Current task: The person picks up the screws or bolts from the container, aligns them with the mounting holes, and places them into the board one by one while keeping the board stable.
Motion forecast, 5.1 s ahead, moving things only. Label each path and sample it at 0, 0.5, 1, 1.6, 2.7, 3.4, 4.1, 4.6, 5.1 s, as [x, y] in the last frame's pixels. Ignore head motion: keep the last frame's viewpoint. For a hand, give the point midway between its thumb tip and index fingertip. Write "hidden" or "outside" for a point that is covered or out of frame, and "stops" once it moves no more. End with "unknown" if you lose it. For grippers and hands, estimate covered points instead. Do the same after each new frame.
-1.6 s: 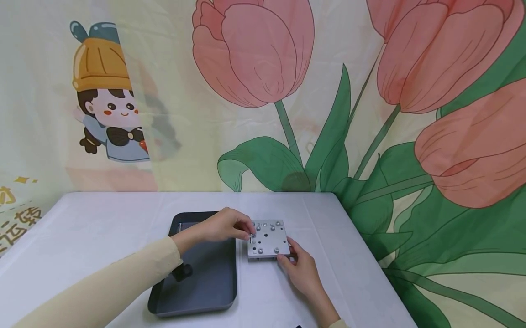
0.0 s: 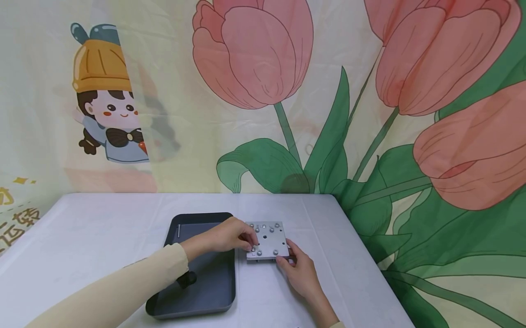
small silver screw: [179, 230] [179, 230] [179, 230] [178, 230] [184, 232] [183, 230] [193, 222] [198, 222] [205, 222]
left hand: [252, 249] [229, 230] [190, 219] [180, 227] [182, 231] [176, 232] [186, 224] [192, 219] [203, 219]

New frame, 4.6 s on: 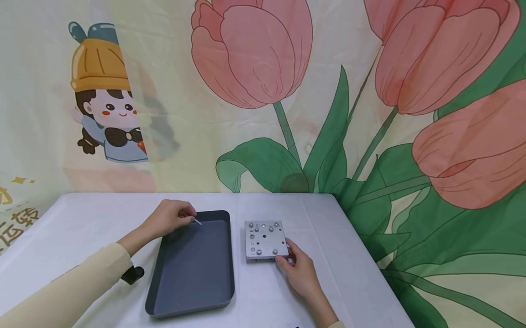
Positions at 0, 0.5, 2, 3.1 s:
small silver screw: [197, 221] [205, 222] [255, 234] [258, 240]
left hand: [191, 219] [203, 218] [256, 232] [259, 240]

